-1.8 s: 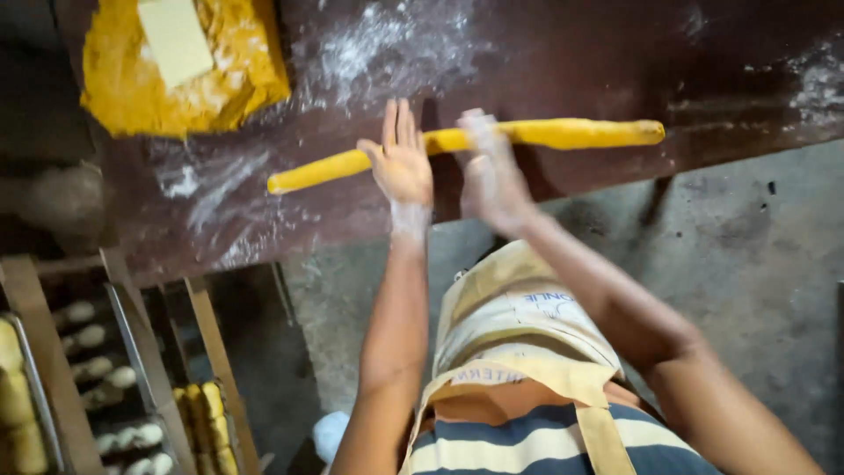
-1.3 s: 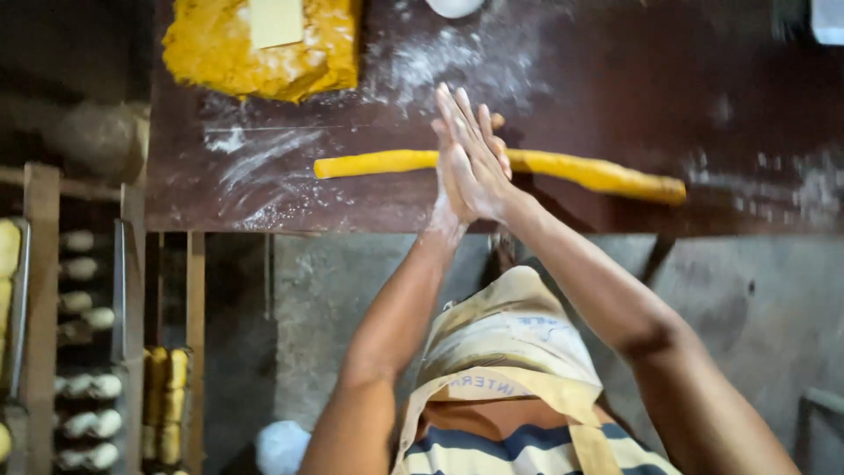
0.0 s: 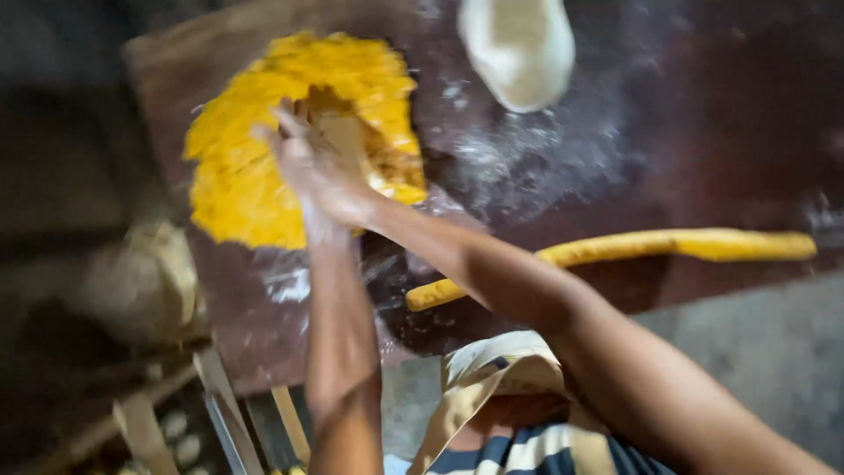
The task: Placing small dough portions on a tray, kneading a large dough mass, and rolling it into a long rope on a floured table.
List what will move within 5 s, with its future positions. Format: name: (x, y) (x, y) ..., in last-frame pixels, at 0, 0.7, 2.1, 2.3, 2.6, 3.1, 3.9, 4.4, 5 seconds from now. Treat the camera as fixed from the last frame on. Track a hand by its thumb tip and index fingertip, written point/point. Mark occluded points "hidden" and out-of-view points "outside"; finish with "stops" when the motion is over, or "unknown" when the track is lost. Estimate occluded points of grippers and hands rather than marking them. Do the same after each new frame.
long yellow dough rope: (607, 247) (607, 247) (607, 247) (607, 247) (607, 247) (612, 285) (621, 273) (621, 273) (613, 275)
left hand: (281, 140)/(270, 100) (420, 150)/(413, 114) (612, 201)/(618, 173) (666, 168)/(657, 150) (664, 257)/(657, 234) (565, 300)/(524, 277) (516, 377)/(484, 369) (414, 405)/(402, 399) (487, 309)/(466, 296)
right hand: (299, 149)/(299, 120) (435, 165)/(420, 131) (670, 216)/(665, 176) (756, 200)/(708, 173) (715, 202)/(699, 210) (705, 273)/(726, 243) (604, 167)/(603, 158) (527, 38)/(520, 41) (672, 256)/(677, 261)

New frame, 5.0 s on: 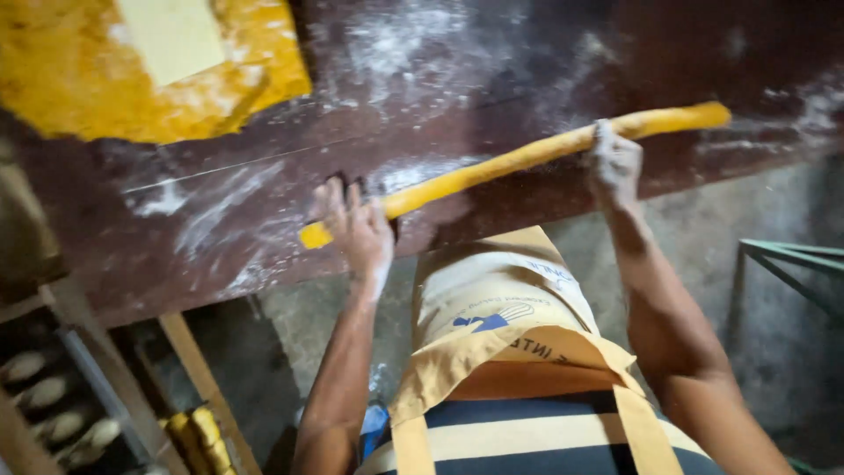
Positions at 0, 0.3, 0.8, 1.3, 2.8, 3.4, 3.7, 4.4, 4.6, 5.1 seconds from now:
long yellow dough rope: (512, 161) (493, 169) (553, 153) (545, 127) (495, 139) (478, 195) (453, 169) (462, 193) (471, 211) (484, 197)
left hand: (380, 197)/(356, 183) (532, 117)/(536, 105) (559, 128)/(544, 104) (516, 99)/(471, 82) (350, 161)/(310, 147) (311, 206)/(268, 196) (303, 221)/(266, 203) (253, 293)/(226, 266) (226, 244)/(192, 233) (390, 231)/(373, 213)
right hand: (570, 143)/(574, 147) (547, 121)/(566, 73) (639, 145)/(643, 102) (645, 69)/(672, 20) (519, 105)/(525, 61) (333, 212)/(322, 177) (360, 223)/(340, 182) (374, 252)/(369, 220) (371, 262)/(367, 229) (522, 219)/(541, 181)

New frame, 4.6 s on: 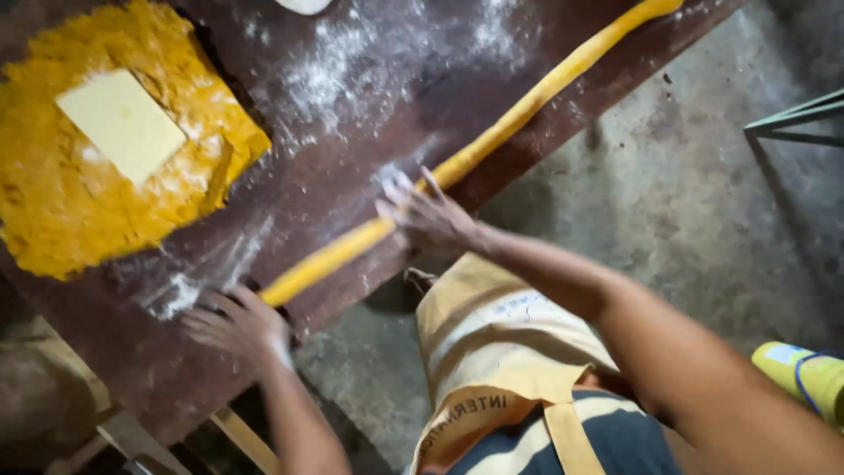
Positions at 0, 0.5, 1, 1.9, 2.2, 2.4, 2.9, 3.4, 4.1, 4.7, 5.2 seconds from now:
long yellow dough rope: (459, 165) (470, 144) (483, 54) (515, 104) (501, 91) (546, 15) (561, 17) (535, 89) (571, 52) (578, 15) (605, 12)
left hand: (242, 283)/(207, 283) (390, 212)/(367, 202) (450, 67)/(428, 42) (577, 89)/(570, 67) (593, 1)/outside outside outside outside outside outside outside
right hand: (384, 248)/(366, 213) (510, 148)/(509, 102) (508, 16)/outside (623, 76)/(620, 42) outside outside outside outside outside outside outside

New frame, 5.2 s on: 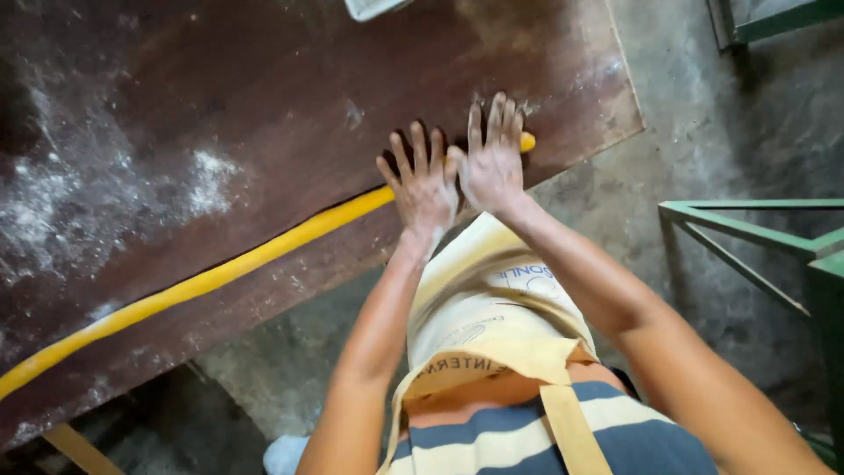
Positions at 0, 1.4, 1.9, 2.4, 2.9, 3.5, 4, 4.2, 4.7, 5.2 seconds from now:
long yellow dough rope: (251, 260) (232, 272) (184, 282) (170, 270) (178, 298) (194, 307) (202, 277) (235, 278) (233, 254) (247, 254)
left hand: (454, 169)/(435, 137) (368, 228)/(326, 214) (307, 242)/(293, 220) (239, 167)/(198, 150) (247, 282)/(211, 267) (264, 308)/(239, 285) (272, 235)/(248, 216) (394, 231)/(365, 214) (416, 194)/(385, 171) (322, 227)/(299, 204)
right hand: (452, 155)/(477, 113) (435, 200)/(415, 172) (401, 188)/(397, 157) (262, 157)/(255, 115) (291, 280)/(274, 250) (319, 280)/(321, 239) (381, 177)/(375, 137) (422, 228)/(413, 187) (466, 185)/(456, 139) (461, 148)/(450, 114)

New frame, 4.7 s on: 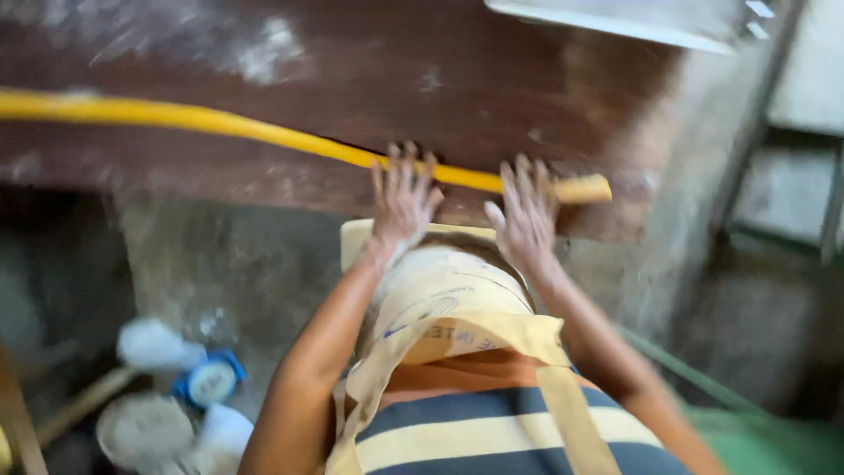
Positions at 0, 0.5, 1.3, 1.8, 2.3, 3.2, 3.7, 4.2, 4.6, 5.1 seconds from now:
long yellow dough rope: (257, 131) (261, 139) (155, 86) (139, 125) (195, 152) (232, 152) (116, 143) (78, 120) (71, 136) (48, 145)
left hand: (441, 184)/(430, 149) (345, 159)/(336, 128) (130, 52)/(104, 18) (80, 117)/(54, 77) (99, 150)/(65, 114) (226, 173)/(203, 134) (49, 150)/(16, 114) (1, 120)/outside outside outside
right hand: (487, 203)/(505, 161) (505, 170)/(513, 138) (142, 50)/(163, 9) (174, 151)/(179, 110) (224, 175)/(231, 137) (294, 173)/(295, 134) (73, 154)/(58, 114) (58, 132)/(58, 94) (8, 125)/(21, 87) (12, 168)/outside

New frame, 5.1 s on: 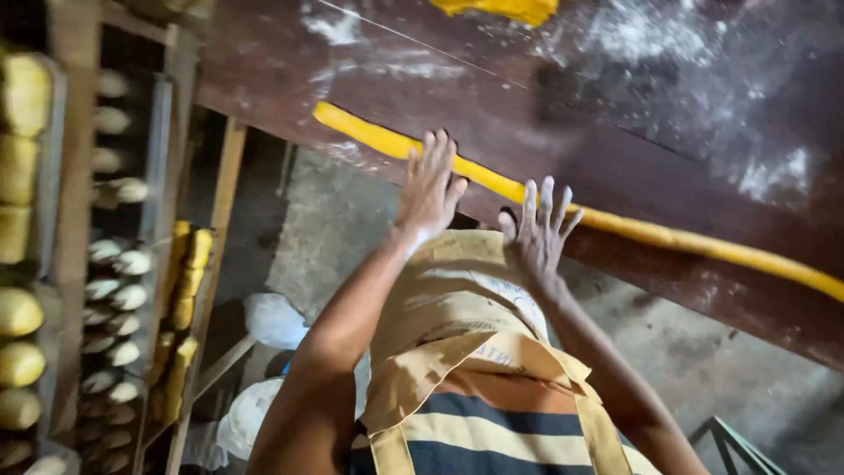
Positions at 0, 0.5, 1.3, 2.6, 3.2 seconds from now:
long yellow dough rope: (593, 219) (545, 156) (478, 124) (479, 155) (437, 149)
left hand: (465, 178)/(450, 138) (437, 57)/(395, 2) (368, 61)/(352, 8) outside (242, 91)/(210, 67)
right hand: (495, 211)/(520, 178) (431, 77)/(469, 41) (369, 56)/(414, 26) (283, 21)/outside (274, 138)/(291, 97)

